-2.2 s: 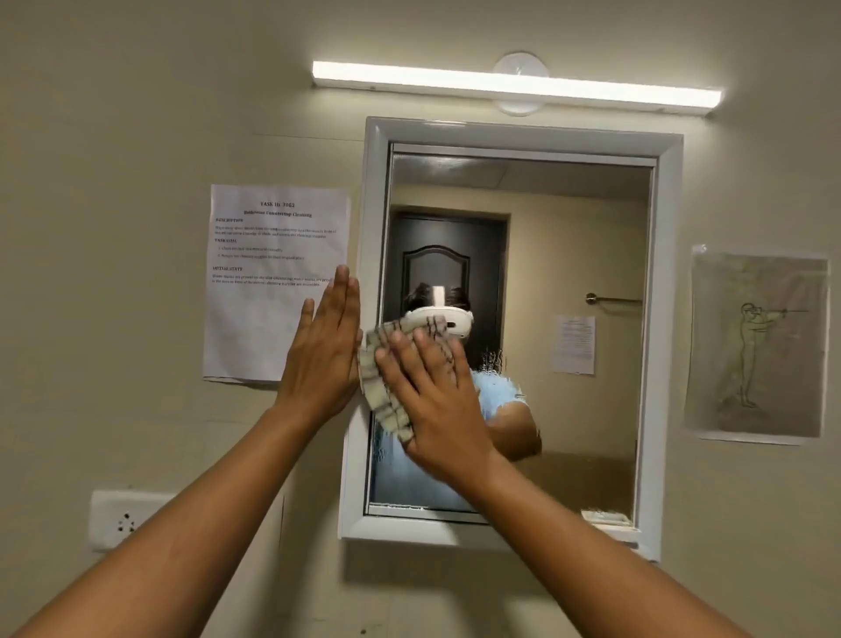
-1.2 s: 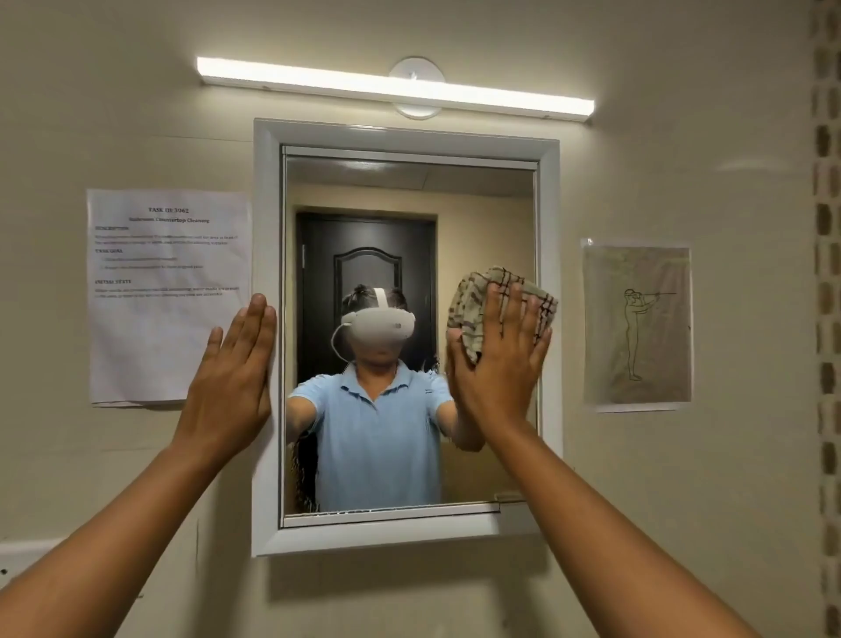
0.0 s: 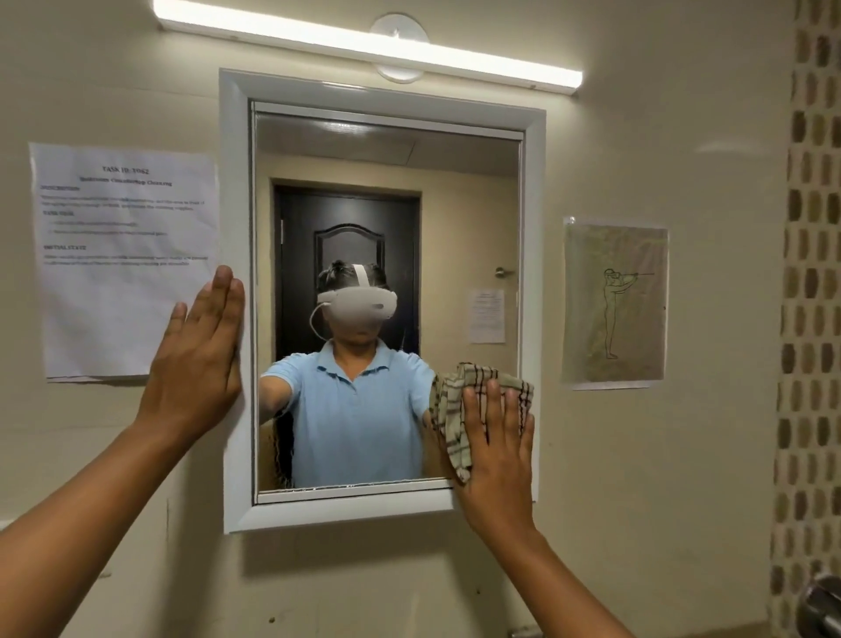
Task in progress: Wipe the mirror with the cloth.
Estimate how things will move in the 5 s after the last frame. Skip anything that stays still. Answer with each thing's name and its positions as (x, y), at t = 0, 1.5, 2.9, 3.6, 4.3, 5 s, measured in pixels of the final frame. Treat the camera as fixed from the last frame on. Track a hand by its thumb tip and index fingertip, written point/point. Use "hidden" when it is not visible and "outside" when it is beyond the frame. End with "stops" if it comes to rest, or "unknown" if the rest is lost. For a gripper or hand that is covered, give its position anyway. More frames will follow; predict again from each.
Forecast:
beige plaid cloth: (478, 414) (488, 403) (328, 450) (305, 507) (458, 511) (600, 563)
left hand: (231, 345)/(235, 281) (235, 342)/(232, 282) (225, 349)/(230, 282) (228, 349)/(234, 286) (234, 349)/(235, 282) (308, 429)/(290, 375)
right hand: (455, 441)/(477, 388) (457, 427)/(494, 375) (309, 481)/(316, 424) (318, 531)/(272, 508) (476, 529)/(442, 530) (627, 609)/(577, 555)

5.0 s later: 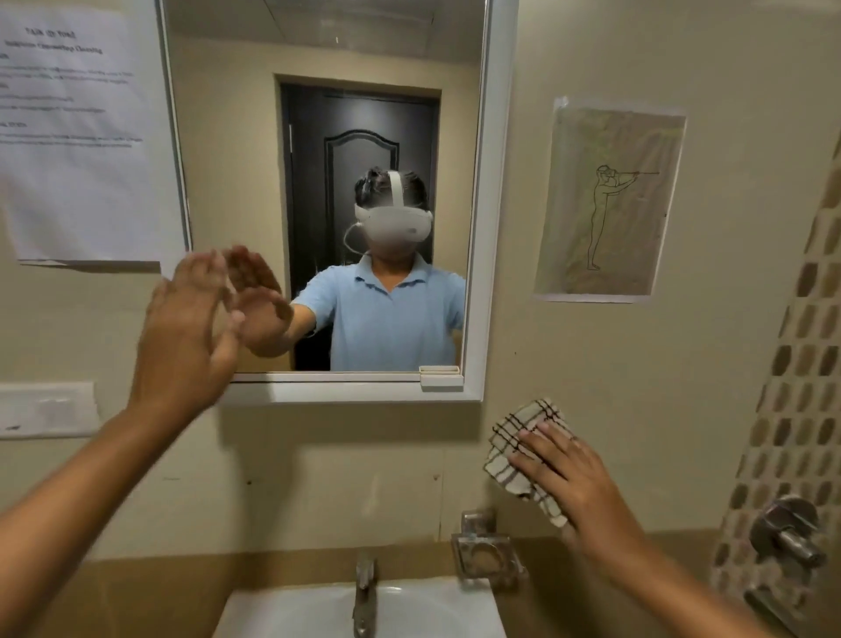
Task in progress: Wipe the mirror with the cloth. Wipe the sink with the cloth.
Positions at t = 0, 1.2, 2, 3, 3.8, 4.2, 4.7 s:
beige plaid cloth: (531, 458) outside (430, 623) outside (242, 619) outside (449, 617)
left hand: (235, 312)/(217, 258) outside (332, 626)/(310, 616) outside outside outside outside
right hand: (549, 498)/(509, 449) outside outside/(417, 609) outside outside/(221, 603) outside outside/(446, 605)

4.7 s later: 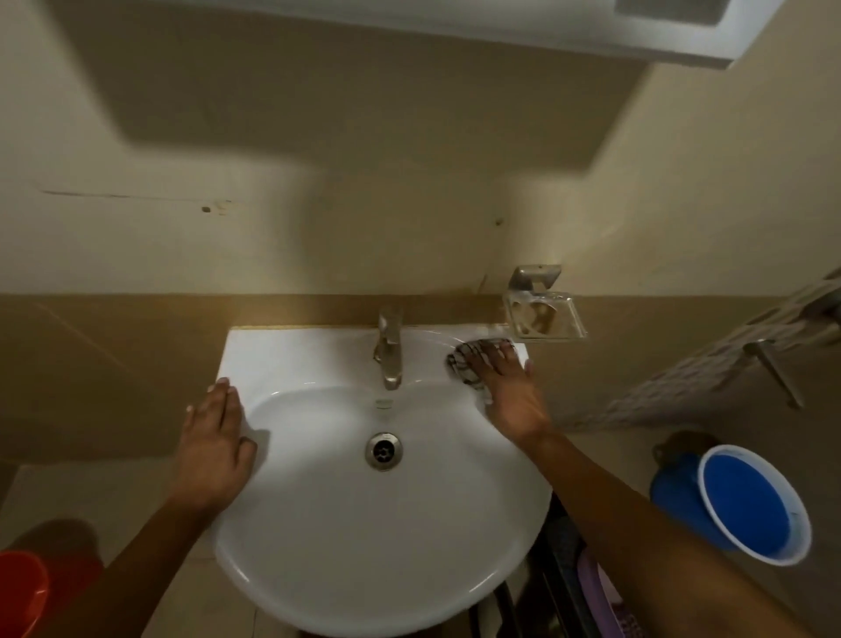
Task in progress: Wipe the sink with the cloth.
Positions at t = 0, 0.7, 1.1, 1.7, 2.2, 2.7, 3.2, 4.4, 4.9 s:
beige plaid cloth: (478, 362) (499, 363) (534, 436) (378, 610) (310, 637) (210, 548) (251, 369) (279, 479) (313, 574)
left hand: (251, 435)/(233, 397) (264, 437)/(230, 395) (256, 438)/(230, 392) (220, 460)/(207, 414) (214, 470)/(203, 426) (173, 418)/(214, 427) (184, 384)/(209, 392) (208, 414)/(220, 395) (214, 448)/(213, 416)
right hand: (489, 402)/(475, 351) (485, 388)/(479, 360) (516, 462)/(512, 437) outside/(356, 590) outside/(322, 590) (190, 578)/(210, 502) (251, 379)/(255, 343) (250, 493)/(284, 444) (302, 593)/(310, 535)

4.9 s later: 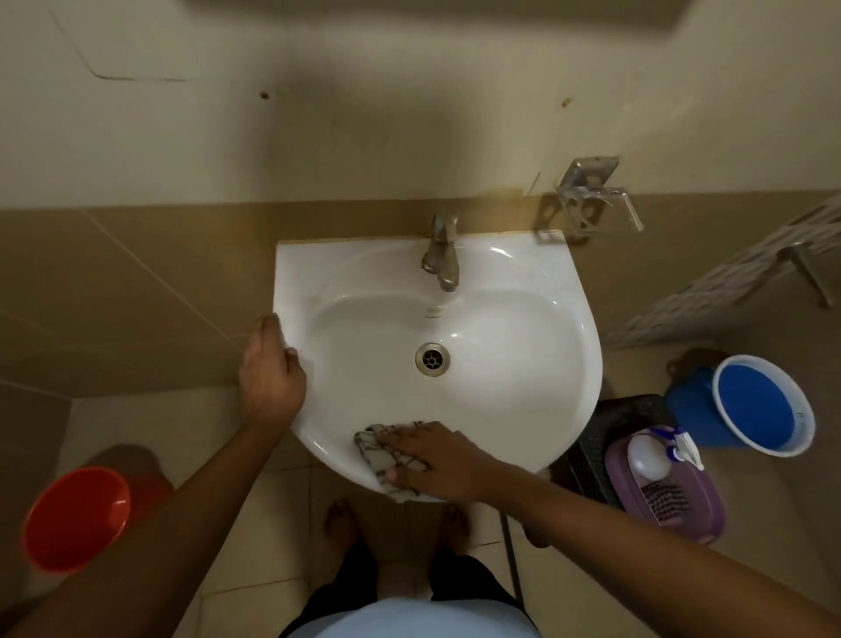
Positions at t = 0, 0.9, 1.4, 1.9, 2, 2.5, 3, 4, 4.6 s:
beige plaid cloth: (392, 455) (536, 398) (515, 298) (503, 414) (468, 426) (393, 352) (340, 311) (489, 323) (443, 314)
left hand: (285, 353)/(278, 325) (342, 388)/(305, 357) (341, 384)/(303, 356) (314, 364)/(290, 339) (307, 369)/(287, 336) (305, 364)/(286, 333) (298, 367)/(289, 332) (302, 379)/(287, 339) (303, 376)/(287, 337)
right hand: (387, 467)/(381, 426) (542, 411)/(515, 389) (565, 324)/(513, 308) (496, 430)/(484, 394) (460, 443)/(449, 402) (384, 353)/(415, 332) (327, 305)/(361, 283) (509, 345)/(489, 354) (457, 321)/(443, 325)

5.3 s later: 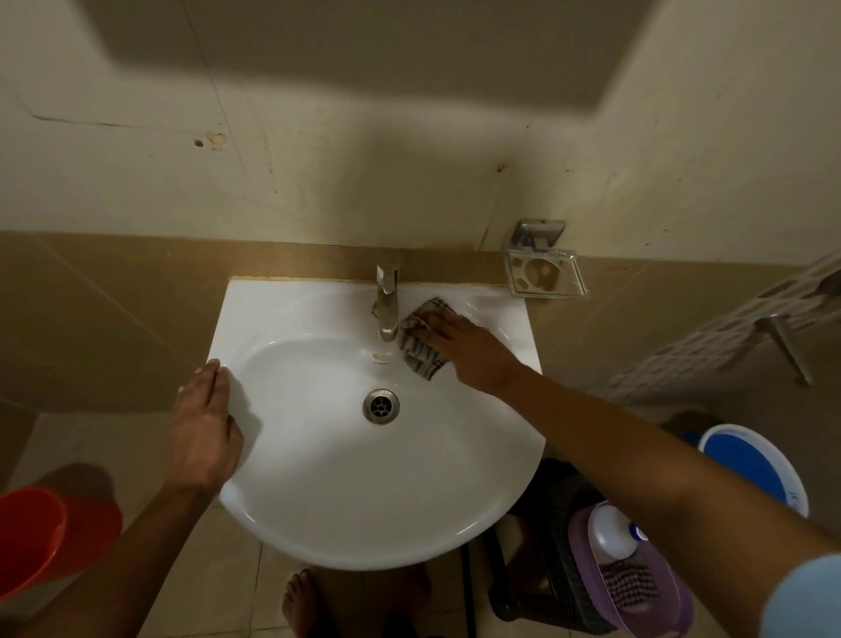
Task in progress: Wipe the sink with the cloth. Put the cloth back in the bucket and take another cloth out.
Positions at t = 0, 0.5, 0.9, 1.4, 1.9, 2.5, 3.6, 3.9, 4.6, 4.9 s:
beige plaid cloth: (428, 337) (426, 456) (284, 491) (352, 469) (521, 561) (632, 541) (776, 636) outside (655, 605) (638, 588)
purple checkered cloth: (629, 584) (629, 584) (629, 584) (629, 584) (629, 584) hidden hidden hidden (646, 584) (623, 579)
left hand: (225, 423)/(220, 376) (223, 422)/(218, 381) (223, 404)/(216, 370) (308, 415)/(345, 416) (472, 482)/(506, 477) (591, 484)/(587, 454) (731, 590)/(780, 596) outside (653, 612)/(668, 601) (639, 592)/(654, 582)
right hand: (462, 363)/(417, 327) (434, 480)/(422, 437) (296, 487)/(286, 459) (420, 430)/(365, 410) (599, 483)/(507, 444) (595, 500)/(611, 485) outside/(773, 618) outside (663, 598)/(656, 598) (631, 570)/(628, 584)

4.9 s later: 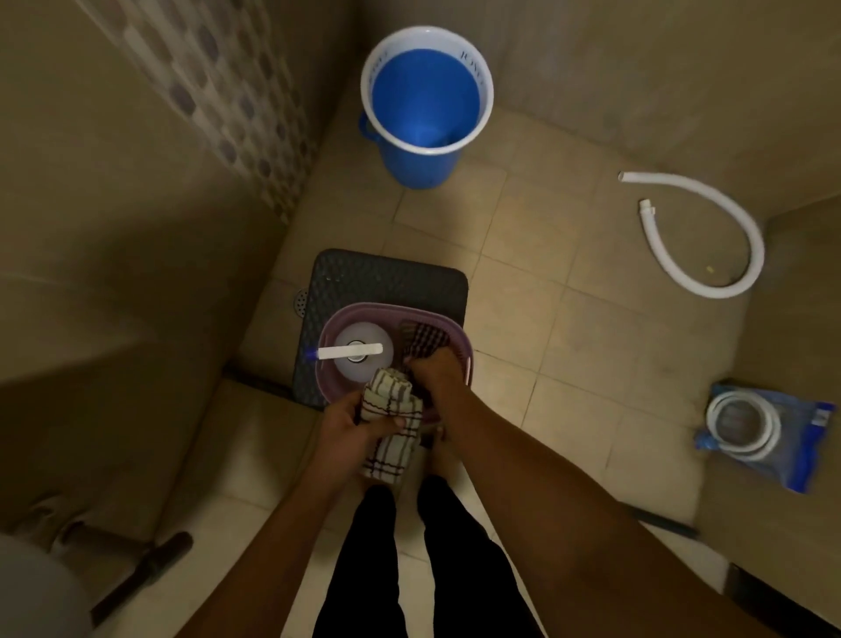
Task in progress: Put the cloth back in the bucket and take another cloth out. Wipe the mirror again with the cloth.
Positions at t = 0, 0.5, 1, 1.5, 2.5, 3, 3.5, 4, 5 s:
beige plaid cloth: (392, 424) (378, 428) (420, 400) (433, 365) (429, 357) (422, 372) (414, 387) (414, 387) hidden
purple checkered cloth: (426, 345) (416, 343) (511, 393) (506, 426) (488, 405) (415, 433) outside hidden hidden
left hand: (398, 422)/(397, 397) (386, 427)/(384, 402) (427, 397)/(410, 375) (434, 363)/(427, 352) (434, 377)/(435, 352) (386, 417)/(373, 401) outside unknown
right hand: (407, 358)/(423, 357) (394, 366)/(418, 358) (492, 403)/(512, 382) (494, 433)/(512, 409) (475, 414)/(492, 388) (395, 468)/(396, 422) outside unknown

